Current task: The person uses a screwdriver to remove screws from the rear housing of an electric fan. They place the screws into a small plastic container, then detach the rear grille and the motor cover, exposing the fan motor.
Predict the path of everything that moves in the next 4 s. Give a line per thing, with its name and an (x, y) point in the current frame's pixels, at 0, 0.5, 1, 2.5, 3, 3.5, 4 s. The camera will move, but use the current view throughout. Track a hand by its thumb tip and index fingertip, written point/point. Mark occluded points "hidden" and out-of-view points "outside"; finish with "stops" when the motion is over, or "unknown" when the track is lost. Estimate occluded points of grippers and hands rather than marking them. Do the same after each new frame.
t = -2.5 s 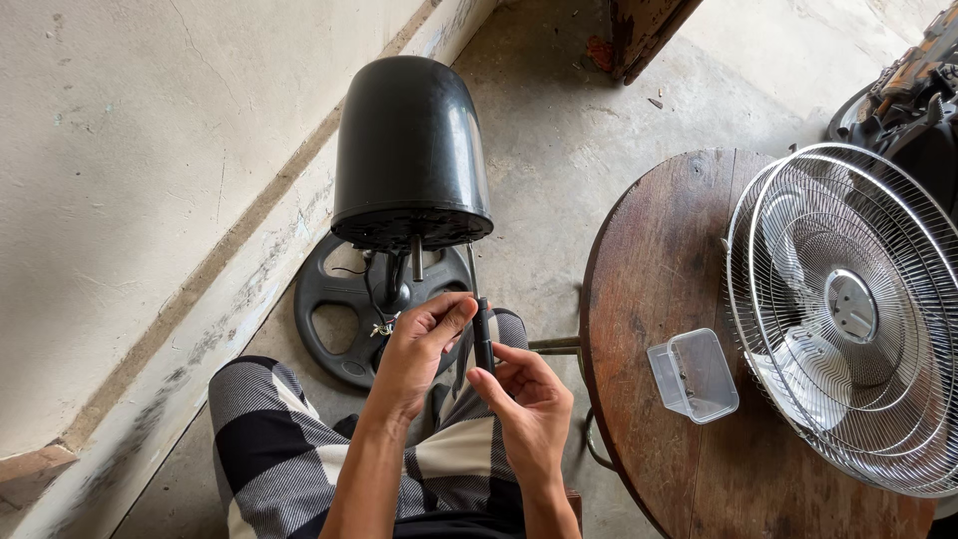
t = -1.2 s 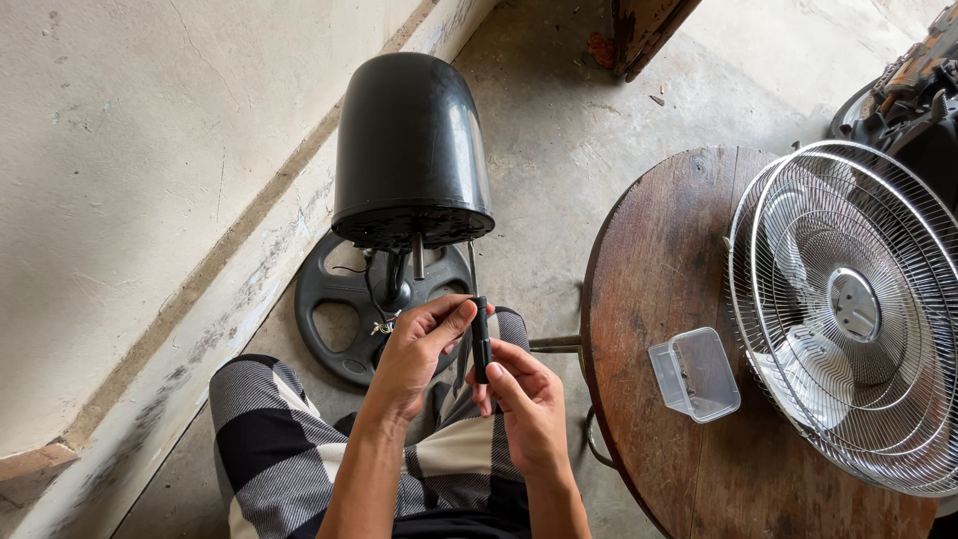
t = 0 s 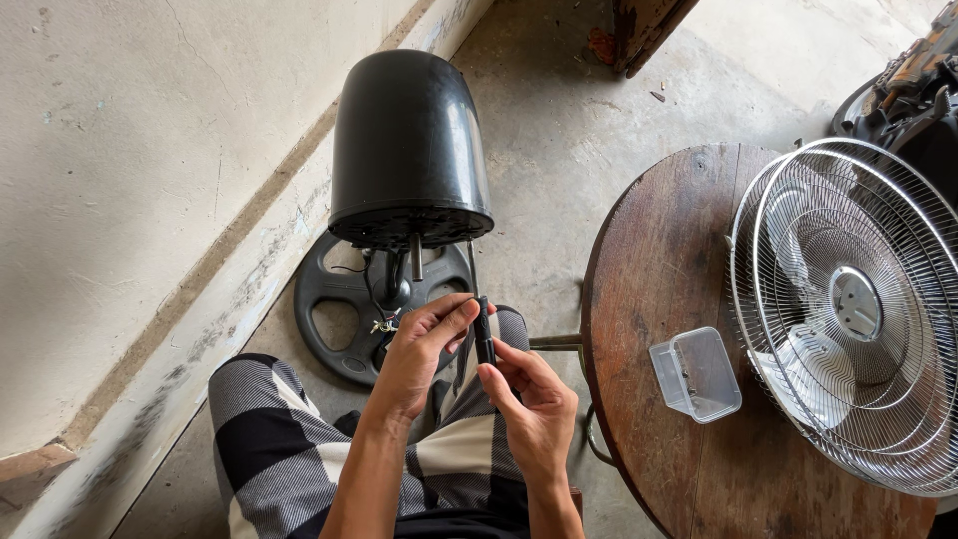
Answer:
right hand: (484, 372)/(495, 340) (482, 371)/(496, 338) (481, 370)/(501, 335) (506, 344)/(474, 361) (503, 348)/(476, 365) stops

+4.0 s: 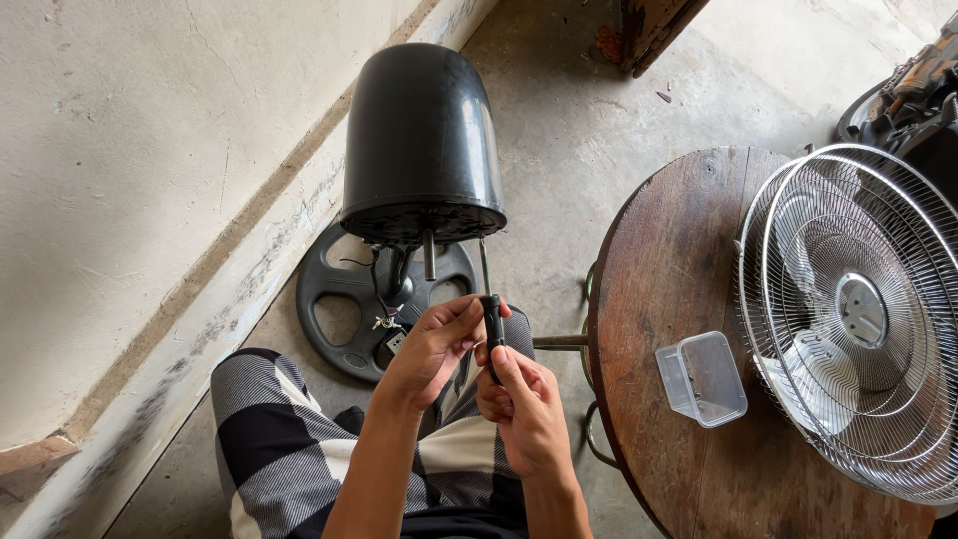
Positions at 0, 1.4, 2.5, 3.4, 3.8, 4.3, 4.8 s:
left hand: (475, 301)/(503, 314) (469, 236)/(490, 236) (474, 237)/(488, 239) (469, 234)/(484, 236) (466, 226)/(476, 233) stops
right hand: (501, 350)/(481, 365) (500, 349)/(481, 361) (508, 329)/(476, 332) (507, 323)/(479, 329) (504, 321)/(478, 325) (512, 322)/(464, 313) (502, 324)/(468, 320)

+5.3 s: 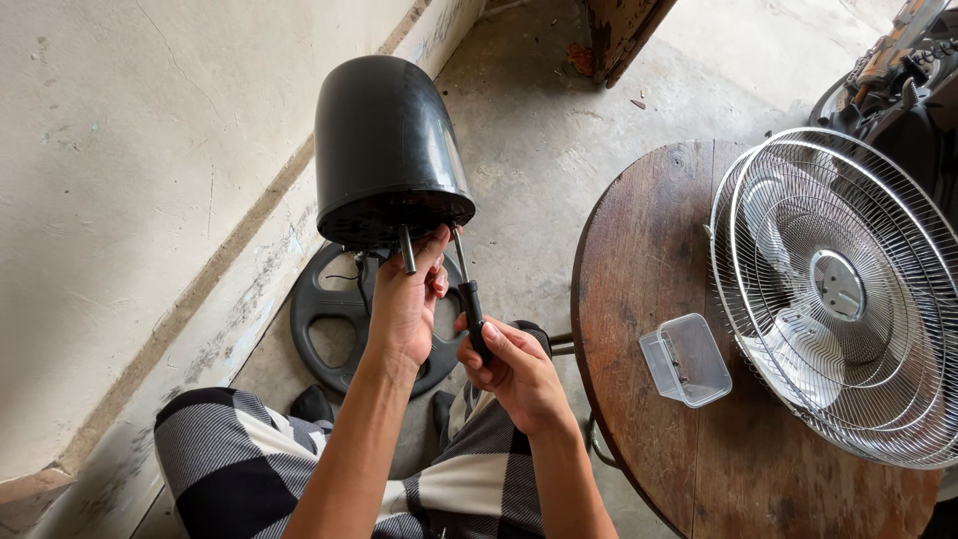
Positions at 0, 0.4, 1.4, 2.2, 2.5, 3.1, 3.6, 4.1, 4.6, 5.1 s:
left hand: (440, 234)/(452, 235) (432, 230)/(455, 239) (451, 231)/(463, 232) (450, 229)/(458, 229) (461, 247)/(473, 254) (458, 246)/(471, 253) (446, 234)/(468, 237) stops

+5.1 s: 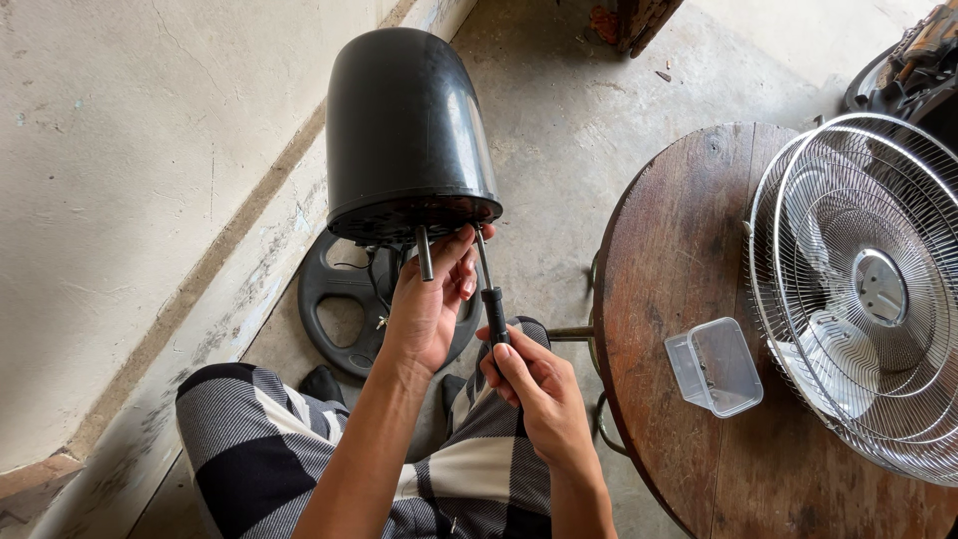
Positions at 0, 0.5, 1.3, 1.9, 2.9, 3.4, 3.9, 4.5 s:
black-handled screwdriver: (494, 308) (493, 307) (491, 309) (495, 306) (498, 307) (495, 307) (481, 318) (476, 320)
left hand: (467, 233)/(483, 235) (465, 235)/(481, 234) (467, 234)/(480, 235) (465, 235)/(479, 233) (466, 233)/(480, 232) (449, 225)/(470, 226) (438, 232)/(460, 236) (459, 240)/(475, 243)
right hand: (500, 346)/(478, 334) (495, 348)/(480, 328) (511, 342)/(477, 329) (505, 347)/(488, 321) (492, 352)/(501, 321) (510, 341)/(485, 322) (495, 360)/(470, 335) (479, 365)/(470, 337)

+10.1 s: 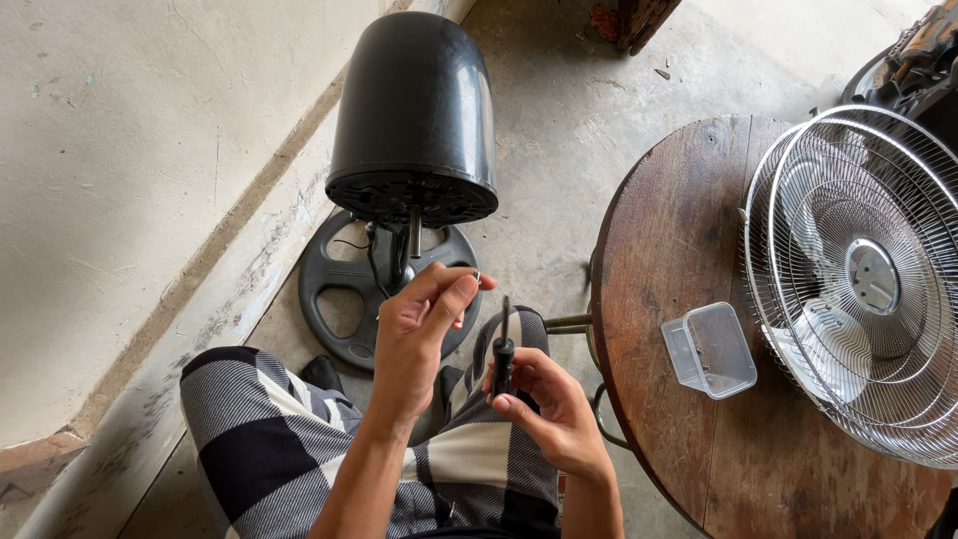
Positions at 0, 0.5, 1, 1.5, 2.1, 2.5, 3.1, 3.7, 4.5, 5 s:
black-handled screwdriver: (503, 353) (556, 351) (562, 364) (563, 367) (538, 376) (536, 386) (555, 400) (671, 443) (745, 457) (777, 411)
small metal screw: (477, 275) (484, 339) (495, 368) (497, 383) (495, 410) (497, 420) (500, 411) (616, 438) (688, 431) (727, 383)
left hand: (469, 283)/(488, 288) (474, 350)/(487, 350) (487, 381)/(494, 370) (492, 401)/(491, 391) (477, 421)/(480, 408) (483, 434)/(484, 418) (488, 427)/(488, 402) (601, 444)/(622, 425) (685, 430)/(704, 406) (711, 388)/(726, 370)
right hand: (492, 401)/(492, 367) (526, 385)/(524, 369) (514, 367)/(501, 354) (511, 377)/(501, 370) (509, 392)/(489, 397) (511, 400)/(499, 416) (517, 410)/(498, 405) (626, 442)/(606, 436) (695, 444)/(692, 432) (732, 395)/(732, 389)

